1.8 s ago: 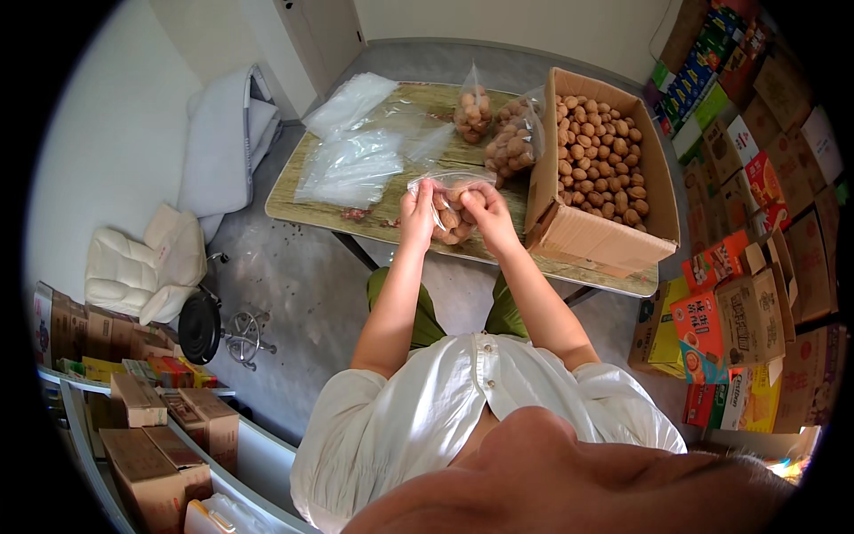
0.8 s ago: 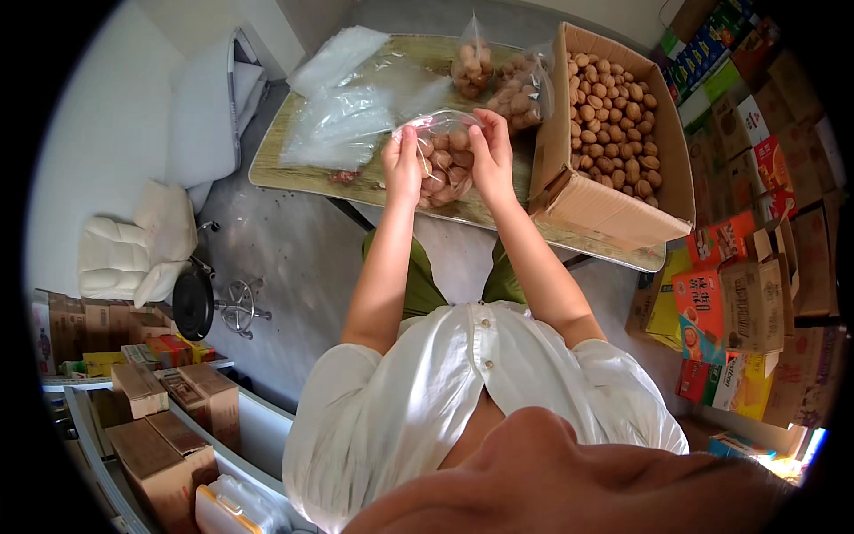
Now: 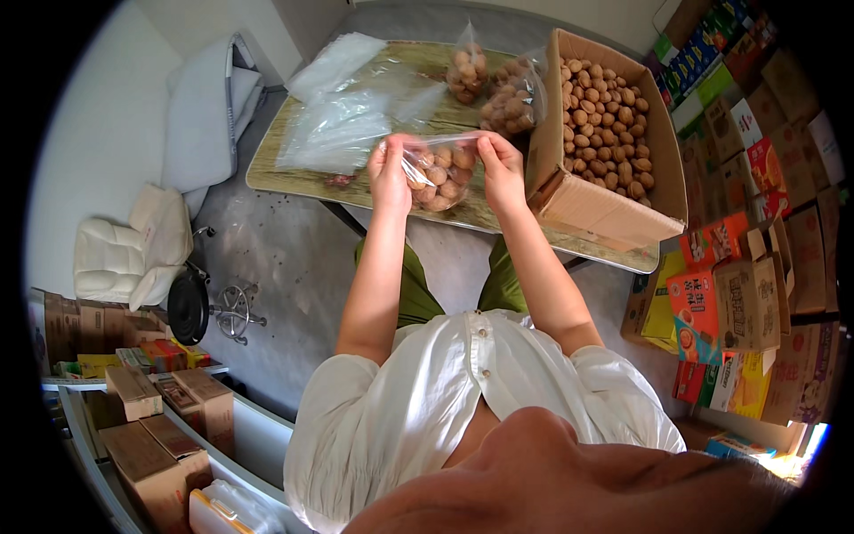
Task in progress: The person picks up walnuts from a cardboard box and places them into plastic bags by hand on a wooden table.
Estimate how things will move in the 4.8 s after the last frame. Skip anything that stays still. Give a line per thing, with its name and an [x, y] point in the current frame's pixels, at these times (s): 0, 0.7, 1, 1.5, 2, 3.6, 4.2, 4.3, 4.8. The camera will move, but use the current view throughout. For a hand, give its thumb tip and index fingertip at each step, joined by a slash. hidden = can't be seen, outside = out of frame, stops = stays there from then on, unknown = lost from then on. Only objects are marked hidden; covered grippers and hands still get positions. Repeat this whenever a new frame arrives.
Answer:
clear zip bag of walnuts: [439, 174] [436, 177] [448, 187] [449, 190] [448, 189] [440, 165] [472, 111] stops
left hand: [391, 137]/[411, 142] [388, 136]/[398, 136] [462, 142]/[459, 135] [470, 143]/[463, 140] [464, 139]/[460, 140] [392, 128]/[399, 123] [447, 98]/[464, 103] [445, 99]/[464, 107] [401, 148]/[404, 146]
right hand: [478, 137]/[464, 136] [480, 135]/[477, 138] [477, 137]/[476, 138] [476, 143]/[477, 141] [480, 139]/[480, 143] [477, 132]/[466, 137] [503, 126]/[494, 119] [500, 130]/[491, 123] [480, 171]/[470, 174]

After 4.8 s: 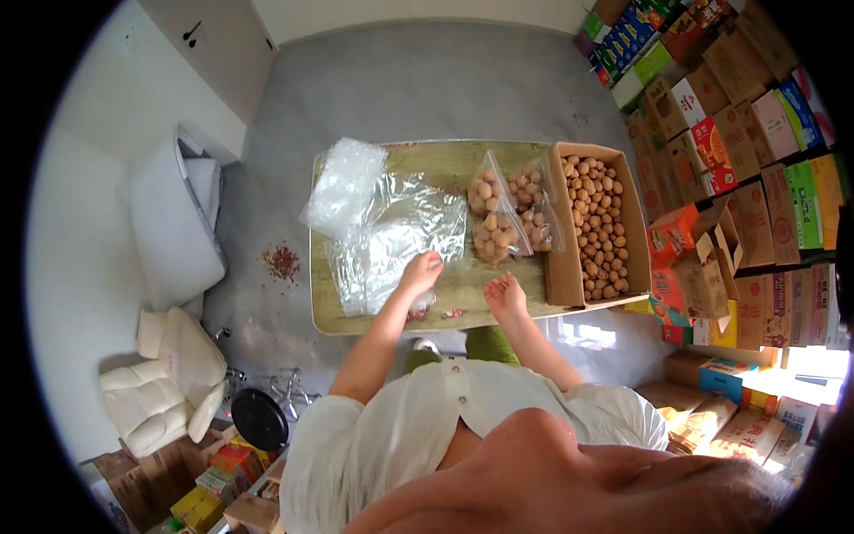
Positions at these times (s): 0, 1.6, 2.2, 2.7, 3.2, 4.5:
clear plastic zip bag: [430, 240] [476, 334] [436, 464] [385, 474] [400, 469] [438, 442]
left hand: [442, 266]/[439, 259] [459, 334]/[453, 322] [445, 466]/[439, 461] [386, 474]/[381, 469] [395, 449]/[394, 442] [448, 448]/[447, 442]
right hand: [508, 272]/[502, 277] [490, 362]/[485, 362] [429, 458]/[427, 463] [373, 470]/[371, 474] [410, 487]/[404, 491] [499, 452]/[503, 470]

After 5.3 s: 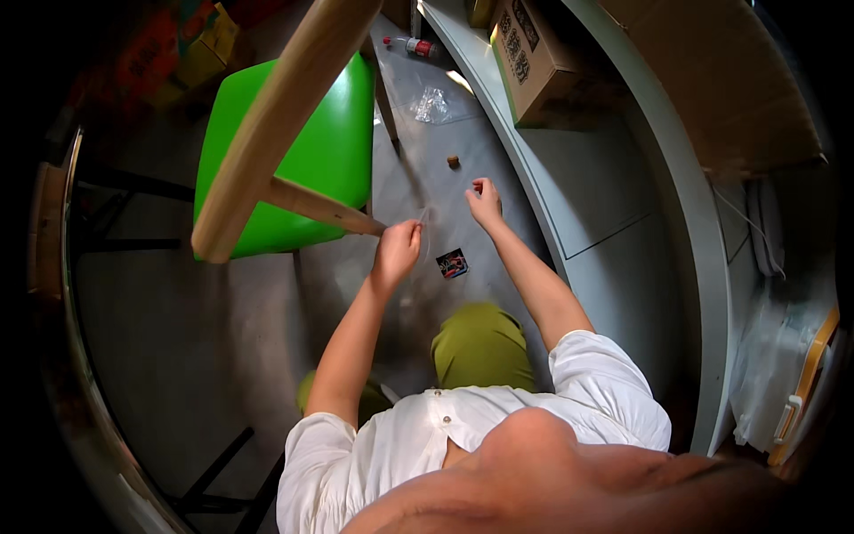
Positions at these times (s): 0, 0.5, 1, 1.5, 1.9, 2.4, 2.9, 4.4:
clear plastic zip bag: [424, 234] [427, 236] [423, 218] [429, 221] [447, 226] [428, 253] [266, 402] hidden
empty clear plastic bag: [434, 104] [434, 104] [434, 104] [422, 135] [446, 151] [424, 180] [243, 322] hidden
green chair with wooden backrest: [294, 160] [294, 160] [294, 160] [294, 160] [294, 160] [294, 160] [257, 143] hidden
single walnut: [454, 162] [444, 165] [454, 164] [472, 161] [491, 159] [520, 190] hidden hidden
left hand: [415, 224]/[415, 222] [417, 220]/[423, 216] [413, 215]/[419, 210] [428, 229]/[430, 227] [446, 233]/[450, 231] [435, 247]/[433, 244] [256, 408]/[274, 400] unknown
right hand: [462, 188]/[471, 179] [438, 176]/[437, 160] [431, 148]/[429, 137] [446, 147]/[451, 136] [489, 139]/[488, 138] [514, 156]/[518, 156] [282, 182]/[301, 220] unknown

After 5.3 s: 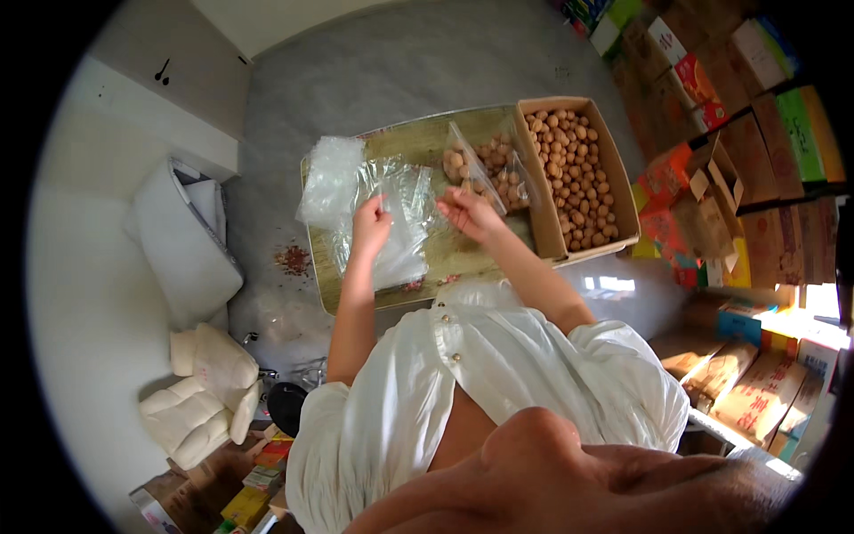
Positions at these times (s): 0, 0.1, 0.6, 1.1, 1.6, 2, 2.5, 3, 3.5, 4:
clear plastic zip bag: [391, 207] [405, 207] [459, 240] [487, 217] [526, 235] [534, 231] [535, 226] [533, 226] [532, 219] [535, 232]
single walnut: [454, 198] [461, 191] [465, 215] hidden hidden hidden hidden hidden hidden hidden
handful of walnuts: hidden hidden hidden hidden hidden hidden [542, 182] [540, 184] [545, 192] [531, 211]
left hand: [384, 213]/[384, 198] [400, 216]/[402, 200] [453, 213]/[463, 207] [475, 212]/[474, 192] [529, 233]/[518, 220] [544, 235]/[536, 225] [536, 247]/[533, 237] [530, 251]/[536, 238] [539, 231]/[539, 224] [533, 233]/[534, 228]
right hand: [456, 191]/[448, 189] [471, 185]/[457, 183] [466, 229]/[461, 212] [508, 225]/[508, 218] [530, 230]/[529, 227] [579, 204]/[578, 194] [557, 190]/[535, 179] [556, 192]/[536, 183] [540, 187]/[539, 172] [535, 213]/[526, 216]

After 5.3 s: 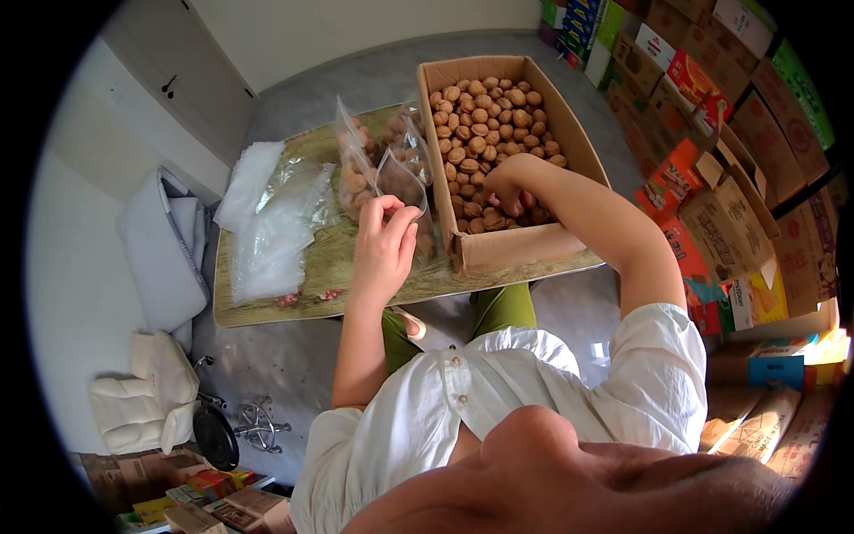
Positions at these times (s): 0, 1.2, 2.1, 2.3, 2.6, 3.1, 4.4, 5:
clear plastic zip bag: [406, 203] [418, 200] [414, 208] [414, 203] [422, 214] [425, 221] [411, 208] [413, 209]
handful of walnuts: hidden hidden [503, 157] [468, 120] [409, 174] [405, 176] hidden hidden
right hand: [521, 217]/[503, 207] [442, 147]/[427, 132] [517, 165]/[503, 159] [459, 126]/[448, 112] [420, 190]/[402, 188] [404, 190]/[392, 179] [504, 156]/[495, 147] [427, 167]/[425, 159]

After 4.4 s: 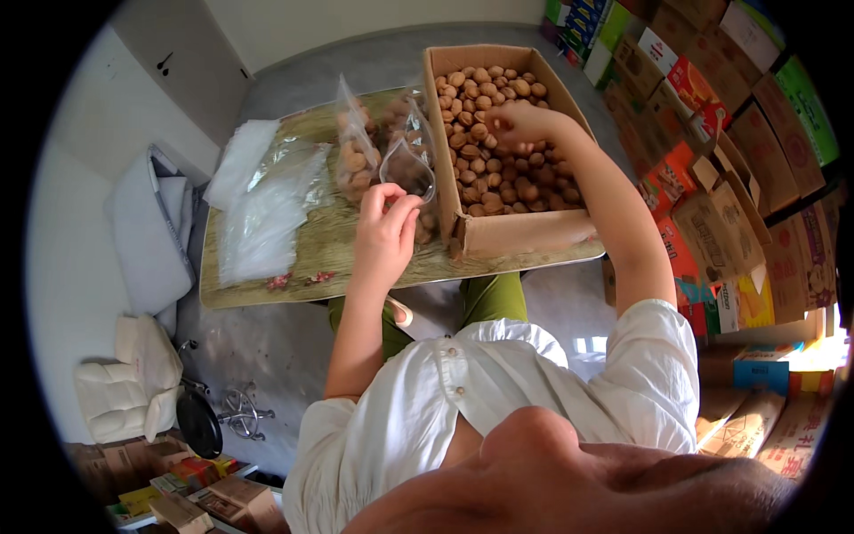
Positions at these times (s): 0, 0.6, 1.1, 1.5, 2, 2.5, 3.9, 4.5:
handful of walnuts: hidden hidden [499, 193] [504, 192] [438, 139] hidden hidden hidden
handful of walnuts: hidden hidden hidden hidden hidden hidden [467, 145] [406, 189]
right hand: [504, 145]/[495, 135] [430, 149]/[427, 142] [513, 215]/[504, 192] [508, 216]/[508, 202] [443, 166]/[439, 143] [425, 134]/[419, 119] [474, 153]/[461, 142] [408, 174]/[398, 157]

